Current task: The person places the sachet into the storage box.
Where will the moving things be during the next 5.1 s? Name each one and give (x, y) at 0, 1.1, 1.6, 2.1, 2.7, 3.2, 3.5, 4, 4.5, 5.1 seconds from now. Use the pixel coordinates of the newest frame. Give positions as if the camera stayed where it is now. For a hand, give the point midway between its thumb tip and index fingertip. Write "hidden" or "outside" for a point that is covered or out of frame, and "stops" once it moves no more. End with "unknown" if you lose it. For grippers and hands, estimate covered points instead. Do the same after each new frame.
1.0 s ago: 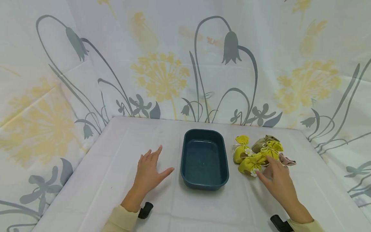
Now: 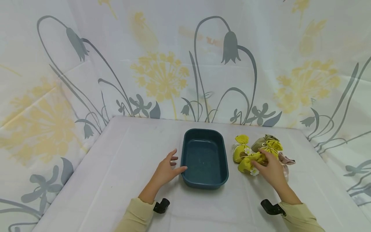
yellow drawstring sachet: (249, 165) (247, 168) (241, 158) (240, 152) (228, 146) (216, 144) (211, 143) (204, 142) (198, 142) (196, 141)
right hand: (256, 155) (254, 157) (247, 149) (244, 141) (234, 136) (221, 133) (216, 133) (207, 131) (199, 132) (198, 131)

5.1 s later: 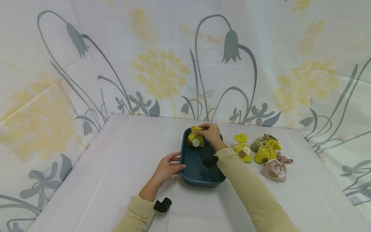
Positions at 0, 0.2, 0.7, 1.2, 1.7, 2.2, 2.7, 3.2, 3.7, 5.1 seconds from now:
right hand: (198, 130) (199, 129) (204, 129) (209, 131) (213, 137) (218, 144) (227, 153) (238, 160) (249, 166) (277, 168)

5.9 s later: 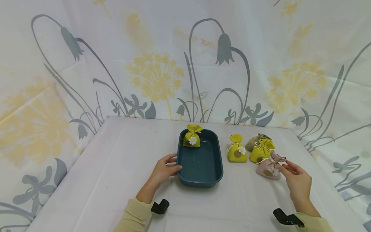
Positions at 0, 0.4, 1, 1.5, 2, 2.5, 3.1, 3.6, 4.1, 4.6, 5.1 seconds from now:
pink drawstring sachet: (270, 168) (269, 168) (268, 168) (264, 166) (255, 163) (245, 158) (226, 149) (211, 146) (200, 142) (194, 146) (191, 148)
right hand: (282, 162) (278, 157) (272, 153) (273, 152) (265, 150) (254, 142) (234, 134) (217, 131) (207, 129) (199, 131) (195, 134)

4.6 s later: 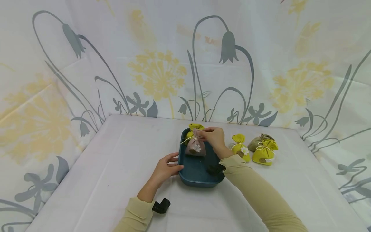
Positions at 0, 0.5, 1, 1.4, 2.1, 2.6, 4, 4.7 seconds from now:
right hand: (201, 131) (197, 134) (201, 137) (205, 141) (216, 150) (226, 157) (266, 159) (276, 151)

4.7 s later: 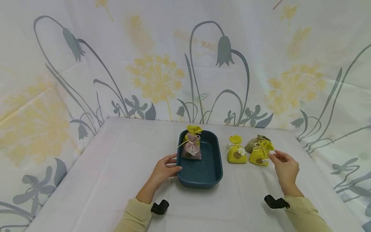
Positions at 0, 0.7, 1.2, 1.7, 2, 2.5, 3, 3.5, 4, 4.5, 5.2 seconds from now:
yellow drawstring sachet: (260, 155) (260, 154) (260, 155) (260, 156) (261, 159) (259, 164) (254, 164) (243, 160) (227, 155) (211, 154) (195, 157)
right hand: (272, 151) (272, 146) (269, 144) (268, 148) (270, 151) (270, 155) (265, 156) (255, 151) (238, 144) (220, 143) (200, 147)

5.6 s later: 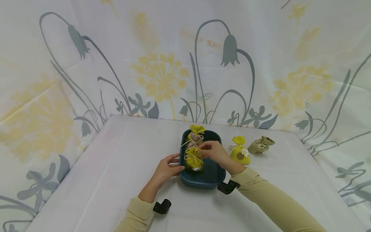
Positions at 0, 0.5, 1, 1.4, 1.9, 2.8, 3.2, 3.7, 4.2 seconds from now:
right hand: (199, 151) (204, 153) (213, 153) (221, 155) (234, 157) (245, 146) (246, 141) stops

